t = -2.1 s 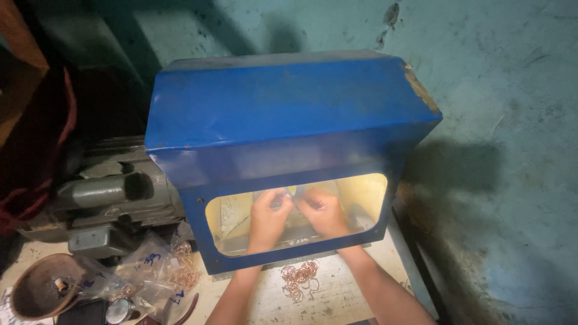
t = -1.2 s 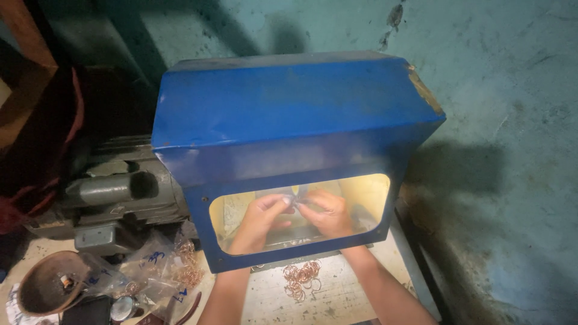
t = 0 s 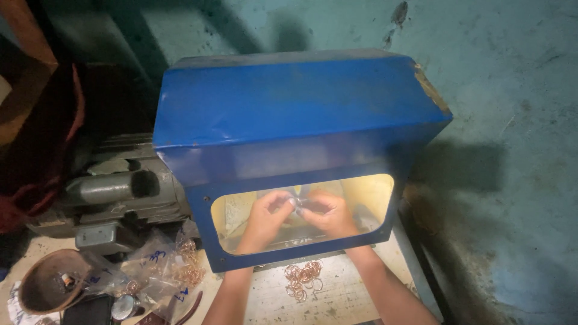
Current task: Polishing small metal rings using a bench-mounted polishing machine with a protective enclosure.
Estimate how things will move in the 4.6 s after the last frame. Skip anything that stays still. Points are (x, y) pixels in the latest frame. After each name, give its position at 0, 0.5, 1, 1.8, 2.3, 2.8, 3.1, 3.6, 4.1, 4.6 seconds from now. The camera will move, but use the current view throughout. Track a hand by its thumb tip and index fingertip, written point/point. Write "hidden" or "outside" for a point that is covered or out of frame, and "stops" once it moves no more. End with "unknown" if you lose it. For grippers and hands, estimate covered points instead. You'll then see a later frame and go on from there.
small metal ring: (296, 203) (297, 199) (283, 225) (256, 274) (256, 274) (256, 274) (256, 274) hidden hidden hidden
small metal ring: hidden hidden hidden (295, 265) (297, 204) (297, 206) (297, 205) (297, 200) (294, 197) (299, 199)
left hand: (296, 201)/(295, 195) (294, 196)/(296, 194) (255, 192)/(261, 196) (258, 193)/(264, 196) (293, 203)/(292, 198) (294, 201)/(297, 200) (295, 200)/(297, 198) (293, 196)/(295, 193) (289, 194)/(291, 190) (295, 197)/(295, 194)
right hand: (295, 206)/(301, 204) (299, 200)/(308, 207) (272, 247)/(274, 248) (300, 268)/(305, 263) (299, 204)/(304, 207) (296, 207)/(302, 210) (299, 203)/(305, 207) (300, 199)/(304, 205) (292, 196)/(294, 201) (301, 202)/(306, 205)

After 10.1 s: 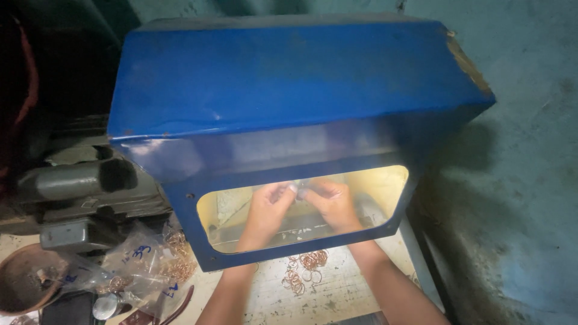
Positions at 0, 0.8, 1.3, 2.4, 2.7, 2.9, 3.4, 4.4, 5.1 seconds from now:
left hand: (296, 188)/(298, 184) (299, 189)/(300, 185) (299, 192)/(295, 185) (293, 190)/(294, 181) (294, 187)/(297, 181) (293, 184)/(297, 180) (293, 183)/(296, 180) (291, 191)/(293, 185) (299, 205)/(300, 202)

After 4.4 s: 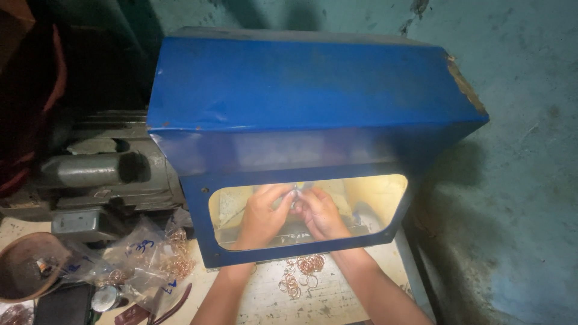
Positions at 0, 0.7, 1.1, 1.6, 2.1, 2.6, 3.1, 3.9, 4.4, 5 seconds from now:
small metal ring: (296, 190) (303, 202) (302, 199) (296, 191) (274, 188) (274, 186) (280, 188) (296, 191) (299, 198) (297, 189)
small polishing compound piece: hidden hidden hidden hidden (295, 231) (296, 191) (296, 224) hidden hidden hidden
left hand: (293, 194)/(295, 189) (301, 207)/(302, 204) (301, 206)/(302, 203) (293, 193)/(295, 190) (273, 190)/(273, 183) (269, 188)/(267, 179) (278, 191)/(277, 183) (292, 193)/(294, 189) (298, 195)/(300, 189) (294, 186)/(294, 185)
right hand: (294, 190)/(301, 196) (302, 201)/(299, 206) (302, 200)/(298, 206) (294, 191)/(300, 202) (290, 247)/(288, 234) (294, 193)/(301, 198) (294, 234)/(295, 223) (296, 192)/(306, 201) (299, 200)/(306, 200) (298, 191)/(306, 202)

